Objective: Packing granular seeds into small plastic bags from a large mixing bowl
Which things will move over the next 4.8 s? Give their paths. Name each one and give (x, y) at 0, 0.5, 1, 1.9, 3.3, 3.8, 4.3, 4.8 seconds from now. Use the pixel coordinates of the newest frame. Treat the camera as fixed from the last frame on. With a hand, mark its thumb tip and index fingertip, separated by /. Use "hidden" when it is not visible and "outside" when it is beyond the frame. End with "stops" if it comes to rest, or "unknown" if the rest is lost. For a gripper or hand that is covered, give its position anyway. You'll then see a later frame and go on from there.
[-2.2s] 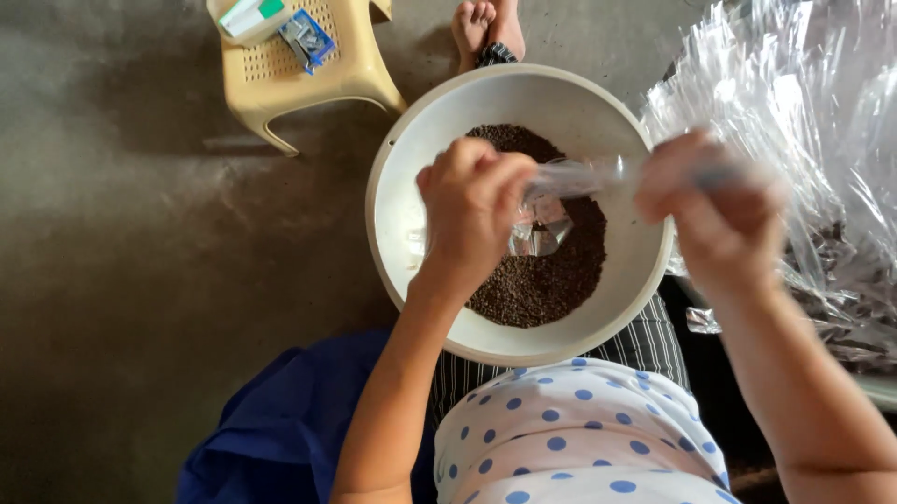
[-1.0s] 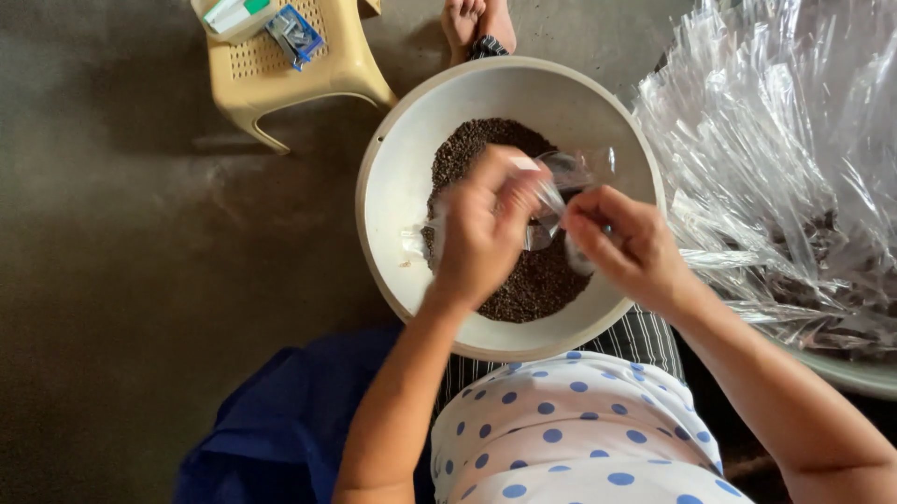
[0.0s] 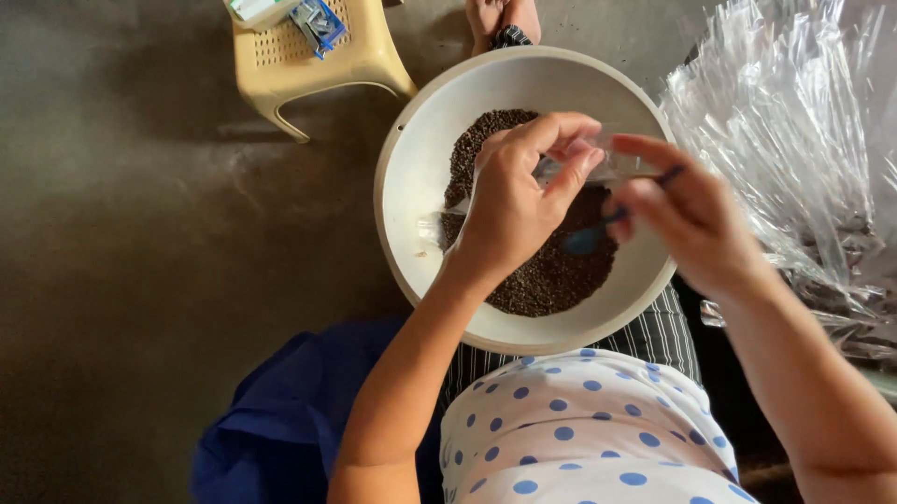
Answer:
small blue plastic spoon: (625, 210) (625, 204) (625, 197) (662, 208) hidden hidden (573, 185) hidden
narrow clear plastic bag: (577, 157) (538, 200) (588, 240) (557, 159) (581, 143) hidden hidden hidden
narrow clear plastic bag: hidden hidden hidden hidden hidden (473, 205) (551, 165) (569, 214)
left hand: (597, 156)/(597, 130) (575, 221)/(487, 180) (619, 260)/(594, 215) (504, 126)/(511, 117) (497, 80)/(506, 70) (570, 173)/(573, 185) (548, 171)/(546, 164) (581, 180)/(582, 168)
right hand: (634, 192)/(618, 143) (581, 218)/(577, 209) (614, 200)/(619, 206) (628, 210)/(629, 226) (661, 229)/(655, 230) (874, 158)/(820, 184) (573, 170)/(570, 172) (551, 195)/(545, 198)

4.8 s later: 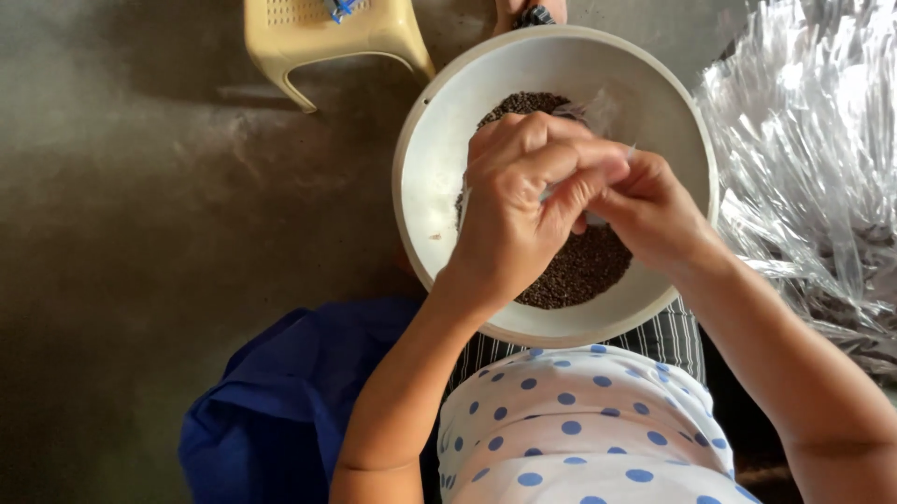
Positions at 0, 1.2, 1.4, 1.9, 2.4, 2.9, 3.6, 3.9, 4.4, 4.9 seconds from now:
small blue plastic spoon: hidden (547, 211) (570, 206) (646, 190) hidden hidden (650, 176) (642, 167) (643, 187) (644, 203)
narrow clear plastic bag: (597, 207) (600, 189) (590, 215) (596, 237) (584, 203) (546, 228) (583, 180) (580, 175) hidden hidden
left hand: (618, 172)/(621, 159) (615, 205)/(607, 186) (609, 203)/(578, 175) (626, 258)/(603, 217) (651, 207)/(624, 141) (541, 152)/(536, 122) (577, 168)/(576, 163) (582, 141)/(584, 150) (534, 147)/(512, 153) (589, 131)/(584, 91)
right hand: (575, 188)/(568, 190) (593, 212)/(567, 194) (564, 207)/(555, 212) (644, 184)/(636, 188) (591, 230)/(591, 199) (588, 261)/(560, 258) (614, 169)/(609, 191) (596, 153)/(588, 146) (876, 200)/(885, 194) (661, 183)/(652, 139)

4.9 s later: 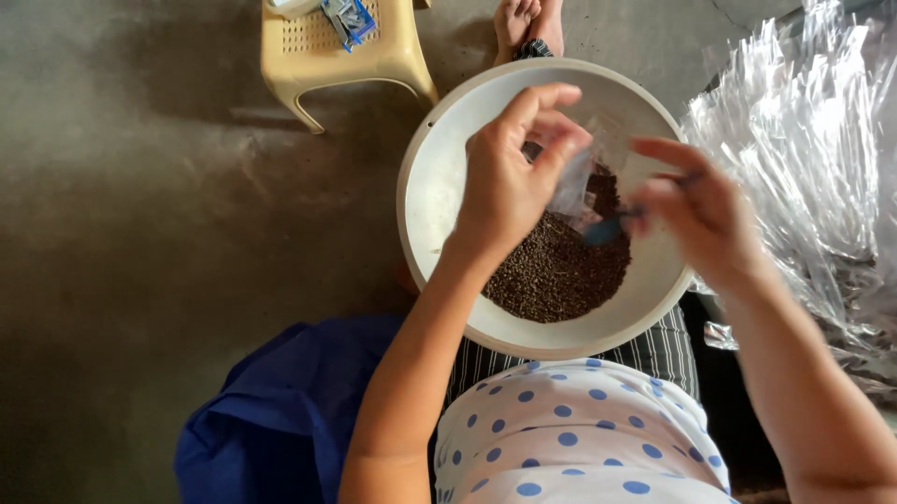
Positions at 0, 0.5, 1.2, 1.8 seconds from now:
small blue plastic spoon: (638, 211) (600, 170) (649, 158) (679, 163)
narrow clear plastic bag: (572, 179) (562, 155) (576, 244) (556, 281)
left hand: (584, 139)/(579, 102) (581, 160)/(586, 138) (601, 261)/(578, 243) (574, 253)/(548, 231)
right hand: (653, 192)/(645, 150) (568, 182)/(560, 174) (645, 134)/(633, 154) (687, 145)/(667, 156)

